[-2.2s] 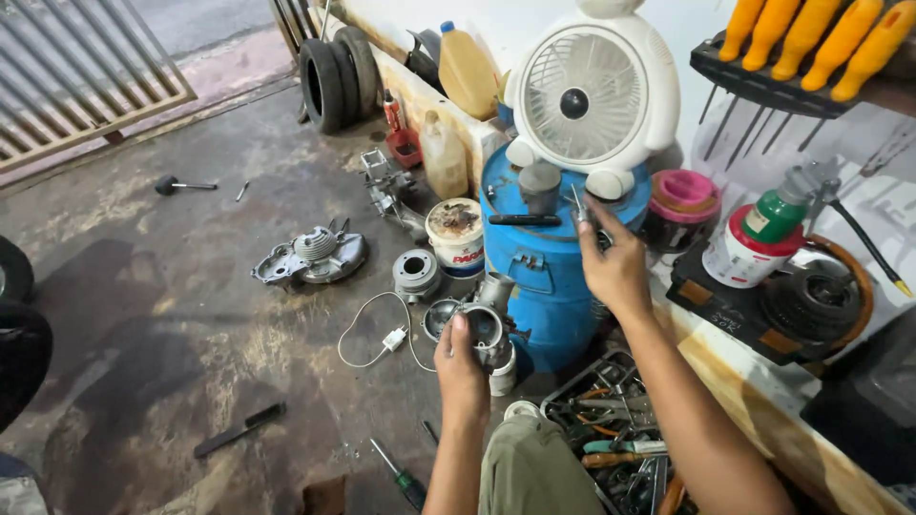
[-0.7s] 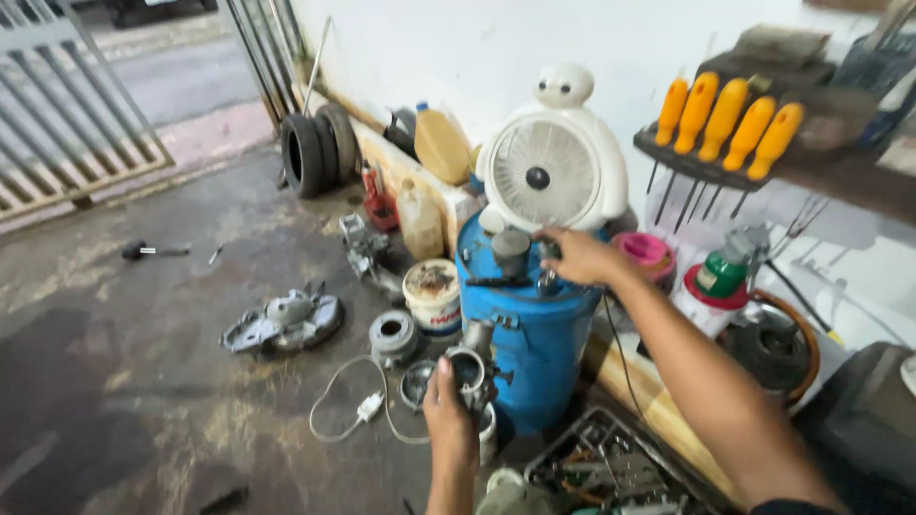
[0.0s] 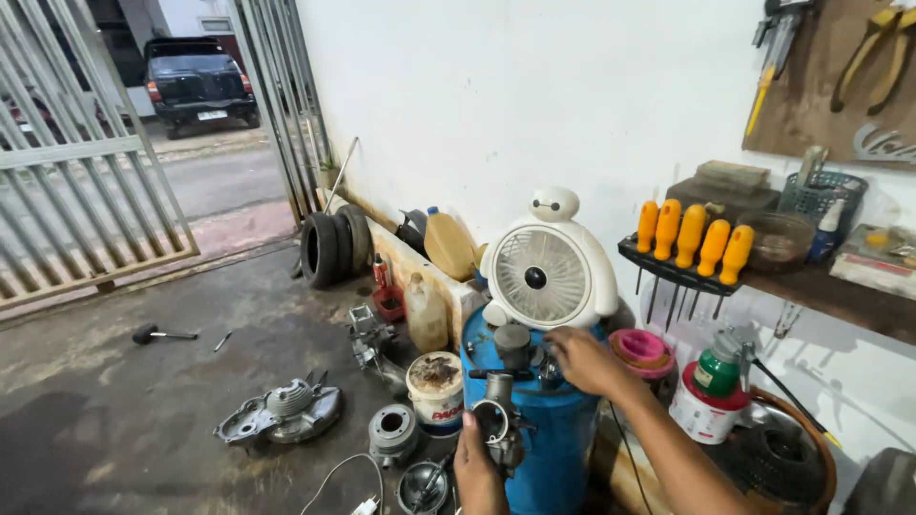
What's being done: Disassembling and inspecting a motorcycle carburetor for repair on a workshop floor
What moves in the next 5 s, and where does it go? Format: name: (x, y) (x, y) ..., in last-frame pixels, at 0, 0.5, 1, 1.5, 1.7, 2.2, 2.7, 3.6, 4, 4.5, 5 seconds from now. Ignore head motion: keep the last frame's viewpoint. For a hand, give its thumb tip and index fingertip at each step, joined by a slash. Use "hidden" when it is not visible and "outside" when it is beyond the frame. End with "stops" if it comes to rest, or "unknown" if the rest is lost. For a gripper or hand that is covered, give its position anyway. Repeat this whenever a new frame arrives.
silver carburetor body: (495, 421) (456, 428) outside outside outside outside outside outside outside outside outside
left hand: (462, 423)/(495, 421) (439, 435)/(434, 415) outside outside outside outside outside outside outside outside outside
right hand: (556, 352)/(547, 340) (510, 410)/(493, 402) outside outside outside outside outside outside outside outside outside

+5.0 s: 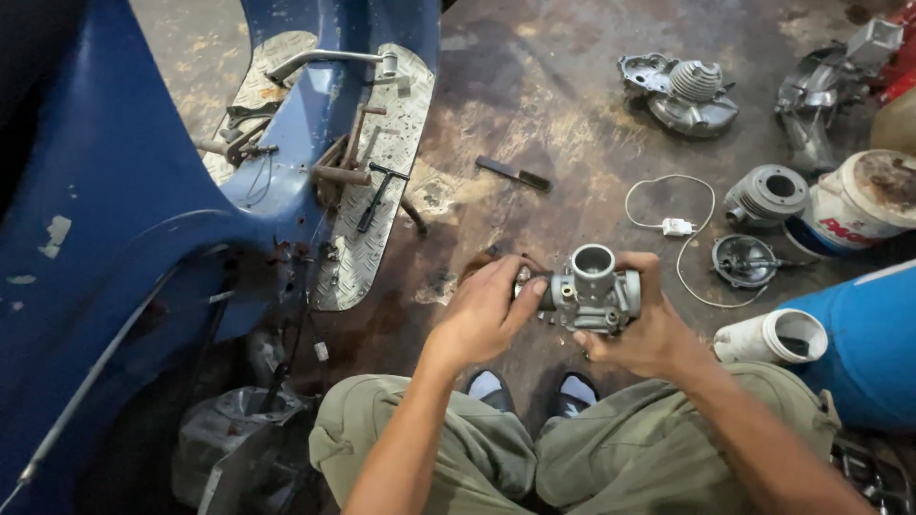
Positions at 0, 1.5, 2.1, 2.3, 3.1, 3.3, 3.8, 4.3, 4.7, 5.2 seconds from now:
silver carburetor body: (594, 293) (586, 295) (579, 292) (599, 276) (626, 268) (615, 268) (556, 284) (552, 294) (548, 297) (557, 286)
curved metal intake manifold with rubber coupling: (525, 289) (534, 292) (530, 296) (529, 292) (545, 273) (528, 258) (514, 265) hidden hidden hidden
left hand: (538, 291)/(534, 282) (542, 284)/(521, 287) (532, 278)/(525, 283) (504, 264)/(532, 264) (544, 302)/(539, 245) (507, 253)/(506, 230) (515, 234)/(525, 238) (518, 225)/(541, 226) (503, 223)/(525, 220) (511, 231)/(525, 236)
right hand: (580, 342)/(614, 264) (568, 343)/(598, 268) (562, 344)/(593, 265) (586, 326)/(613, 246) (605, 306)/(646, 228) (581, 312)/(636, 219) (517, 328)/(577, 268) (521, 327)/(574, 283) (522, 333)/(572, 290) (521, 324)/(572, 276)

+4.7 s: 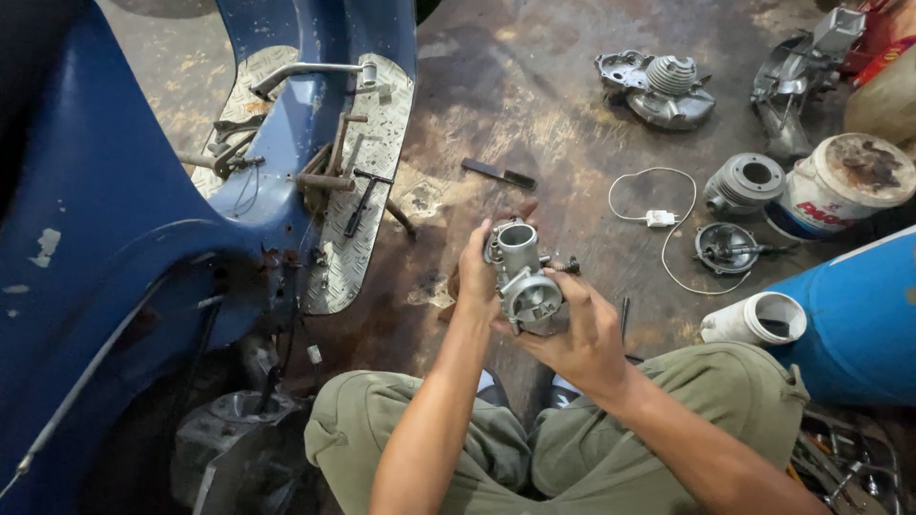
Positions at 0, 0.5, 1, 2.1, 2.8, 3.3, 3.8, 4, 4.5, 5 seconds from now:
silver carburetor body: (527, 283) (534, 272) (537, 261) (592, 256) (612, 282) (601, 305) (571, 333) stops
curved metal intake manifold with rubber coupling: hidden hidden hidden (508, 249) (528, 283) (522, 308) (511, 338) stops
left hand: (485, 218)/(506, 214) (496, 227)/(510, 231) (504, 232)/(519, 240) (505, 252)/(498, 231) (547, 316)/(538, 261) (544, 336)/(528, 281) (532, 360)/(514, 315) (531, 361)/(514, 318) (530, 370)/(515, 322) (539, 373)/(514, 321)
right hand: (505, 320)/(548, 275) (502, 311)/(547, 262) (501, 300)/(546, 251) (570, 304)/(605, 221) (585, 311)/(607, 263) (572, 337)/(595, 288) (551, 357)/(539, 300) (553, 361)/(539, 305) (556, 366)/(539, 308) (559, 368)/(543, 298)

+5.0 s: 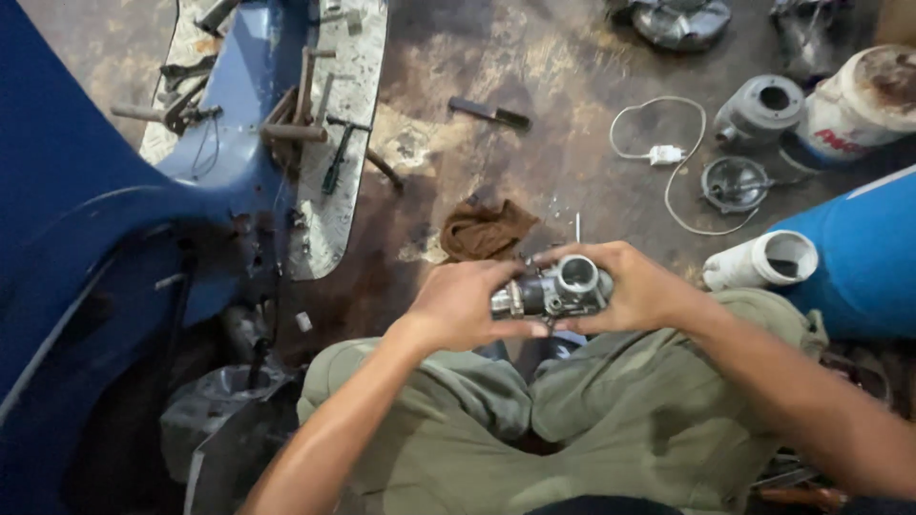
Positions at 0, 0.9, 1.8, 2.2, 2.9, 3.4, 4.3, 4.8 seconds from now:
silver carburetor body: (575, 286) (594, 184) (595, 193) (599, 193) (599, 191) (633, 180) (627, 184) (625, 185)
curved metal intake manifold with rubber coupling: (510, 299) (515, 203) (504, 205) (507, 204) (519, 221) (532, 189) stops
left hand: (540, 330)/(511, 274) (475, 195)/(525, 177) (439, 198)/(510, 172) (468, 197)/(513, 170) (495, 242)/(508, 200) (485, 218)/(503, 189) stops
right hand: (561, 323)/(544, 249) (592, 219)/(619, 154) (588, 235)/(596, 164) (588, 232)/(599, 163) (608, 221)/(610, 162) (629, 215)/(639, 160) (622, 220)/(635, 162) (621, 218)/(632, 164)

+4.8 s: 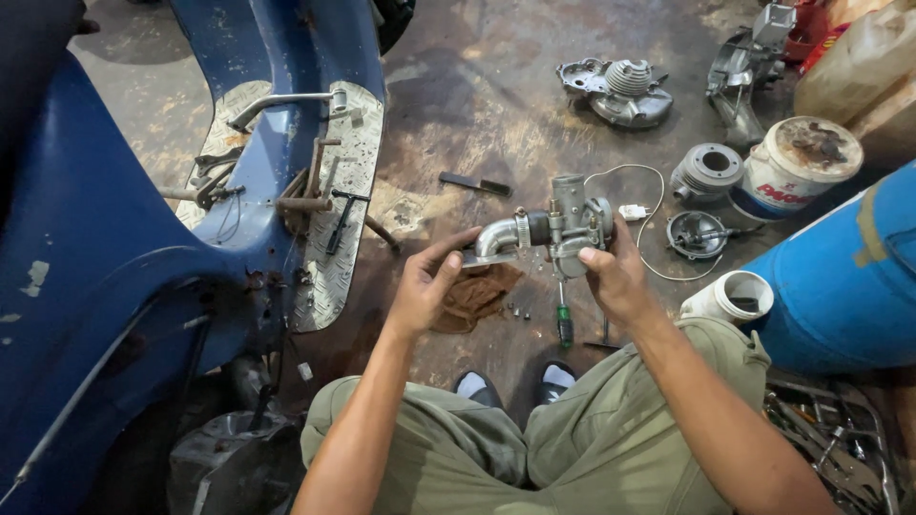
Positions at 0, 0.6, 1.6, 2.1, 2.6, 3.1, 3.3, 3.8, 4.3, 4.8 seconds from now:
silver carburetor body: (578, 226) (578, 226) (571, 231) (572, 231) (567, 228) (535, 241) (532, 247) (508, 254) (544, 256) (545, 260)
left hand: (463, 258)/(482, 236) (462, 257)/(481, 234) (487, 273)/(481, 230) (488, 274)/(482, 230) (501, 266)/(491, 206) (496, 253)/(507, 220) (496, 254)/(504, 219) (507, 254)/(504, 234) (505, 259)/(512, 222) (513, 267)/(525, 234)
right hand: (578, 253)/(582, 209) (570, 257)/(579, 211) (555, 266)/(576, 208) (555, 266)/(578, 205) (535, 269)/(587, 206) (512, 288)/(561, 216) (520, 295)/(574, 204) (532, 312)/(562, 217) (512, 301)/(560, 218) (523, 300)/(562, 234)

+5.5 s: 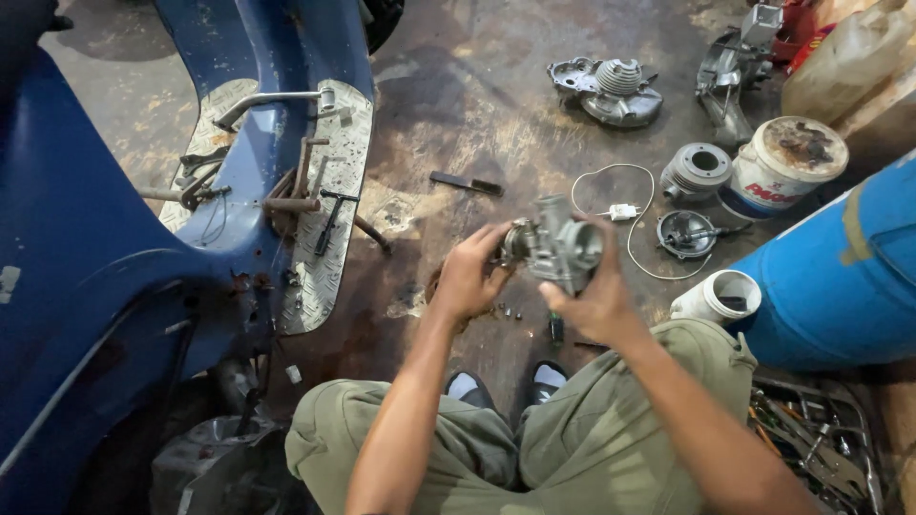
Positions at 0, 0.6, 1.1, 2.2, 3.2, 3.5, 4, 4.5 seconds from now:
silver carburetor body: (563, 246) (590, 229) (593, 233) (584, 234) (589, 229) (596, 223) (601, 219) (605, 230)
curved metal intake manifold with rubber coupling: (510, 245) (513, 247) (516, 251) (513, 256) (518, 260) (520, 253) (523, 237) (529, 221)
left hand: (508, 271)/(515, 231) (534, 278)/(515, 224) (535, 280)/(514, 227) (505, 278)/(509, 231) (496, 287)/(491, 277) (491, 270)/(485, 273) (509, 274)/(497, 238) (515, 245)/(510, 213)
right hand: (536, 298)/(574, 216) (579, 278)/(601, 192) (566, 279)/(598, 203) (568, 272)/(594, 198) (585, 262)/(608, 199) (588, 258)/(615, 199) (590, 250)/(621, 206) (586, 253)/(618, 218)

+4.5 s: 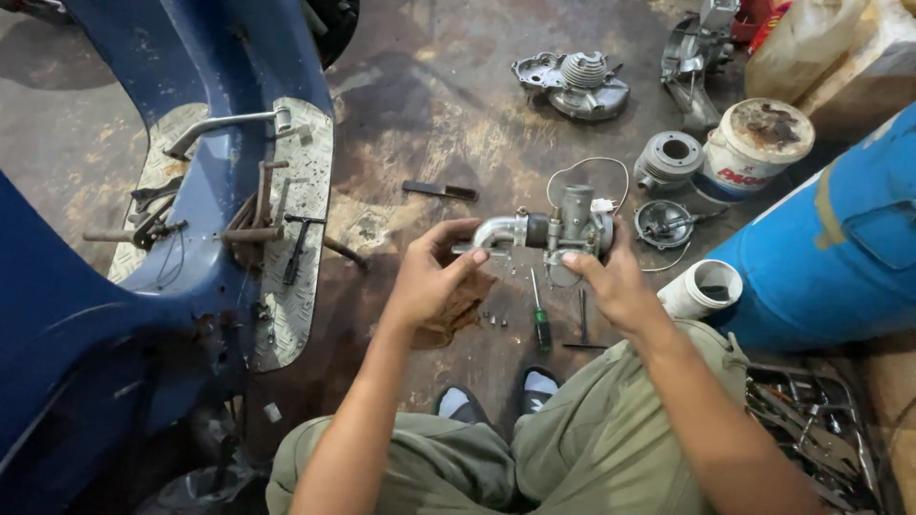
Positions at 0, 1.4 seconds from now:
silver carburetor body: (578, 235) (681, 270)
curved metal intake manifold with rubber coupling: (499, 233) (598, 263)
left hand: (487, 259)/(480, 226) (614, 288)/(604, 263)
right hand: (561, 260)/(591, 221) (660, 290)/(696, 230)

